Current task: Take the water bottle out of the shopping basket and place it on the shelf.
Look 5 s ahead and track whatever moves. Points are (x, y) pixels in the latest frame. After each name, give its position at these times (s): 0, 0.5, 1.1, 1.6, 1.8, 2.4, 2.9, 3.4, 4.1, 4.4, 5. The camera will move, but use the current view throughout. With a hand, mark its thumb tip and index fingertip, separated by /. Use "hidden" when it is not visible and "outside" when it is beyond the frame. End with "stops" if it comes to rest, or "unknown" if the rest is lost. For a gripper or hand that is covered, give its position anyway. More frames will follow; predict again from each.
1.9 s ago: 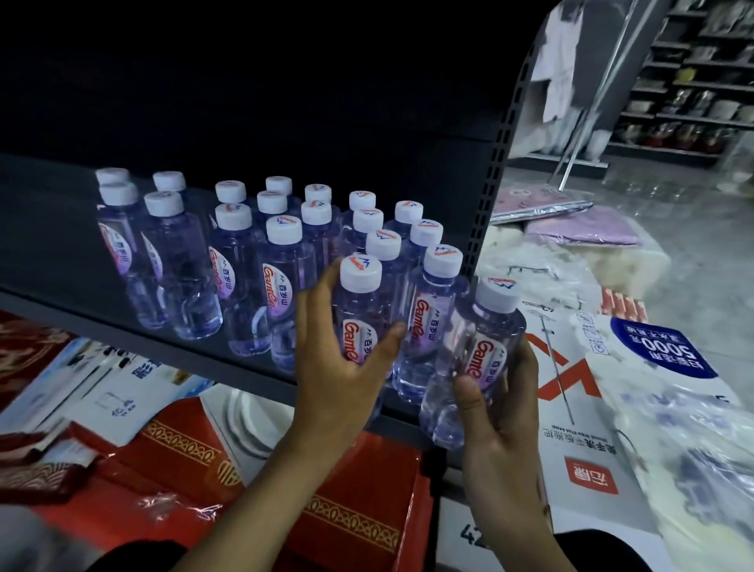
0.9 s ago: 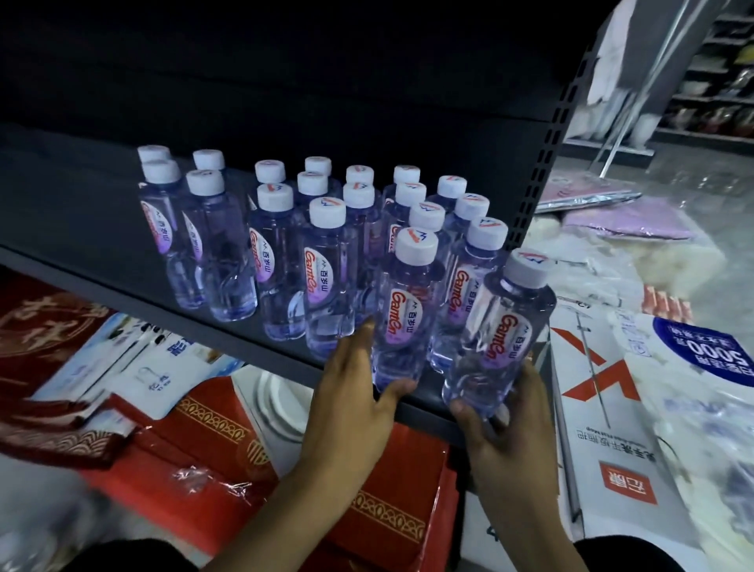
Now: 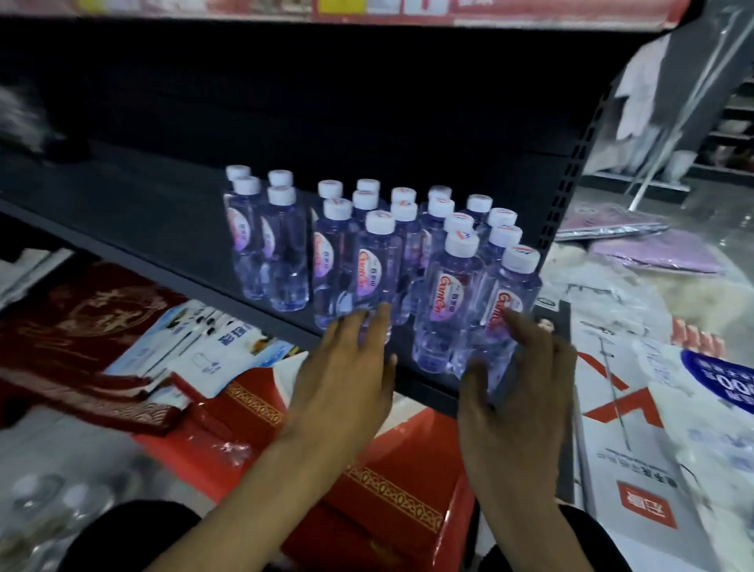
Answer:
purple Ganten water bottle: hidden hidden hidden outside outside outside outside hidden outside (128, 204) (207, 254)
purple Ganten water bottle: hidden hidden outside outside outside outside outside hidden outside (233, 233) (251, 272)
left hand: (396, 349)/(380, 290) outside unknown
right hand: (470, 362)/(497, 313) (31, 429)/(15, 377) outside outside outside outside outside outside outside (171, 280)/(240, 209) (230, 304)/(266, 264)

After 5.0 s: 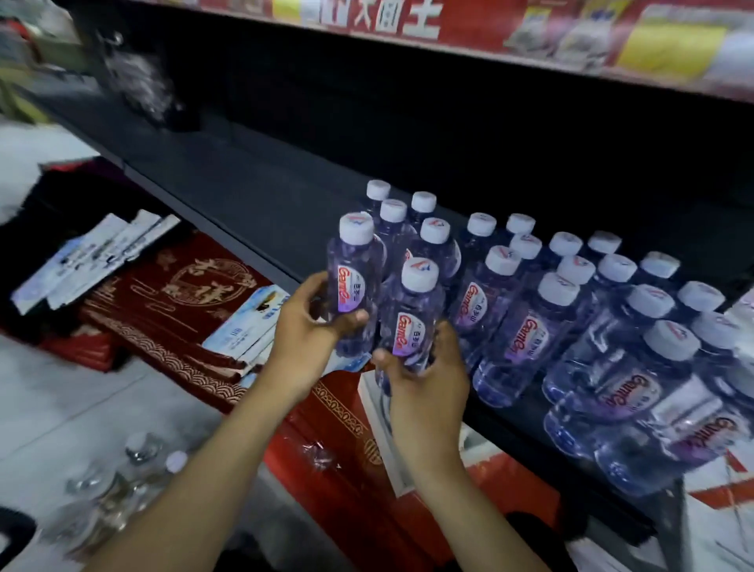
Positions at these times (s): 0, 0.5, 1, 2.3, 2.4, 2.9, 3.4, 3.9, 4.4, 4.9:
purple Ganten water bottle: (352, 289) (370, 273) (381, 263) (386, 260) stops
purple Ganten water bottle: (409, 328) (414, 295) (419, 280) stops
left hand: (368, 316)/(352, 280) (376, 300)/(364, 265) (384, 287)/(380, 251) (384, 300)/(375, 249) (380, 295)/(370, 249) (257, 372)/(249, 312) outside outside outside outside
right hand: (373, 350)/(411, 310) (384, 318)/(434, 286) (391, 305)/(447, 277) (390, 322)/(453, 294) (383, 333)/(440, 304) (304, 401)/(318, 343) outside outside outside outside

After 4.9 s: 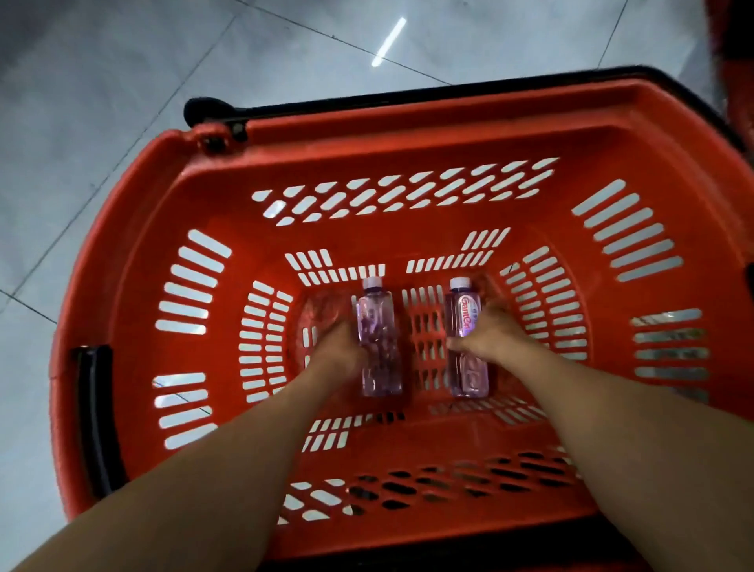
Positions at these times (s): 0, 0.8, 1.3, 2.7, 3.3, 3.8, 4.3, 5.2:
purple Ganten water bottle: (377, 337) (402, 334) hidden hidden hidden hidden hidden hidden
purple Ganten water bottle: (467, 337) (446, 342) hidden hidden hidden hidden hidden hidden
left hand: (367, 347)/(371, 343) (410, 357)/(394, 316) unknown
right hand: (441, 344)/(480, 312) (447, 360)/(436, 335) unknown

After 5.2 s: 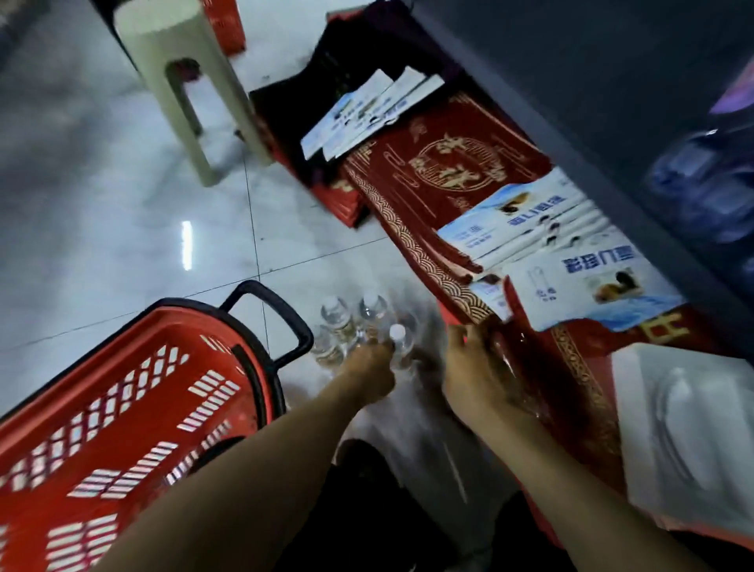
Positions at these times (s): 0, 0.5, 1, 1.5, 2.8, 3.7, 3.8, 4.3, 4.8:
clear honeysuckle water bottle with cream label: (401, 347) (401, 347) (404, 338) (494, 258) hidden hidden hidden hidden hidden
left hand: (384, 371)/(387, 345) (371, 372)/(371, 340) (377, 373)/(383, 356) (484, 332)/(503, 255) unknown
right hand: (450, 361)/(451, 317) (396, 367)/(410, 331) (397, 354)/(400, 326) (500, 222)/(506, 195) unknown

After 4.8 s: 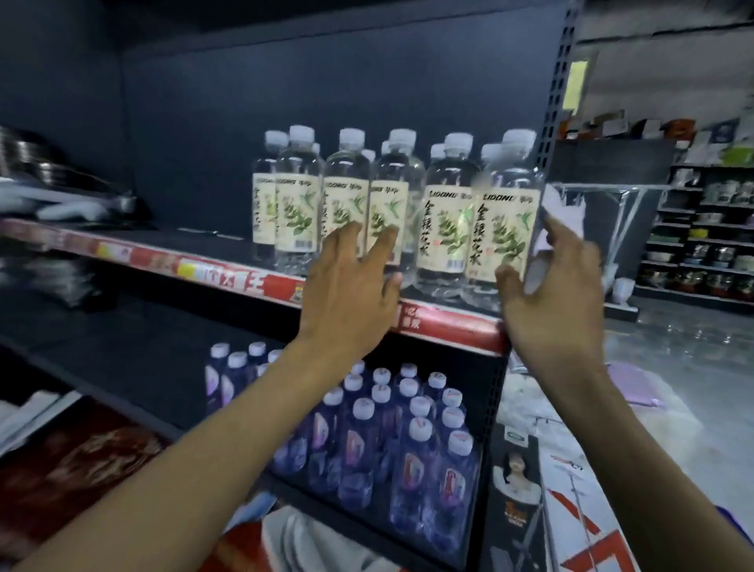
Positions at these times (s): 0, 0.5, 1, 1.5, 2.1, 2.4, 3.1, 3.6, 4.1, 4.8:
clear honeysuckle water bottle with cream label: outside outside outside outside outside outside (64, 300) (167, 193) (184, 193) (196, 196)
clear honeysuckle water bottle with cream label: outside outside outside outside outside outside (149, 321) (219, 208) (226, 200) (222, 195)
left hand: (395, 271)/(388, 219) outside/(44, 535) outside outside outside outside (60, 279)/(89, 259) (170, 174)/(174, 164) (188, 171)/(191, 174) (205, 214)/(187, 181)
right hand: (501, 266)/(539, 215) (161, 526)/(155, 479) outside outside outside outside/(37, 564) (114, 292)/(164, 257) (176, 182)/(235, 165) (191, 174)/(251, 158) (200, 224)/(213, 166)

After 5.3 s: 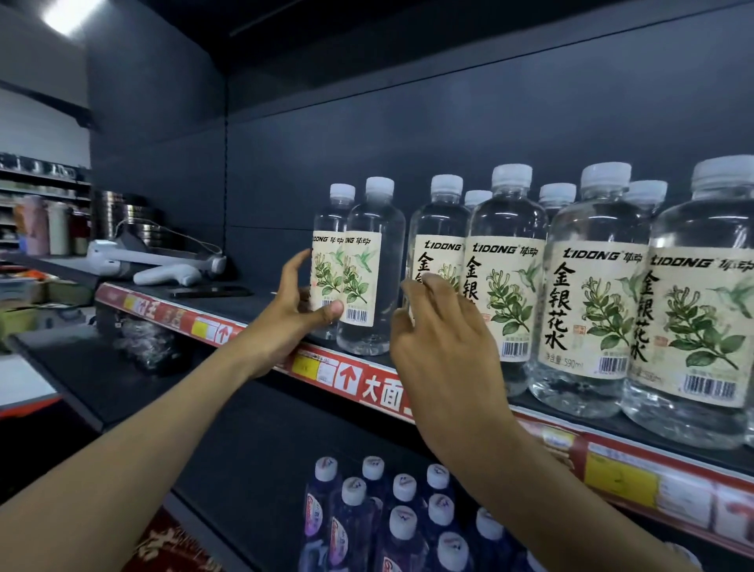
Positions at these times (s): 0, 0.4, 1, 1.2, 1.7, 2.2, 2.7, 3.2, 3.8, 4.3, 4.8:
clear honeysuckle water bottle with cream label: (331, 263) (337, 262) (349, 259) (357, 263) stops
clear honeysuckle water bottle with cream label: (370, 267) (370, 267) (392, 261) (404, 267) stops
left hand: (346, 305)/(316, 248) (355, 306)/(325, 248) (336, 321)/(339, 275) (334, 323)/(324, 276) outside outside outside outside outside outside unknown
right hand: (419, 369)/(402, 302) (412, 367)/(401, 320) (364, 343)/(341, 289) (368, 354)/(342, 302) outside outside outside outside outside outside unknown

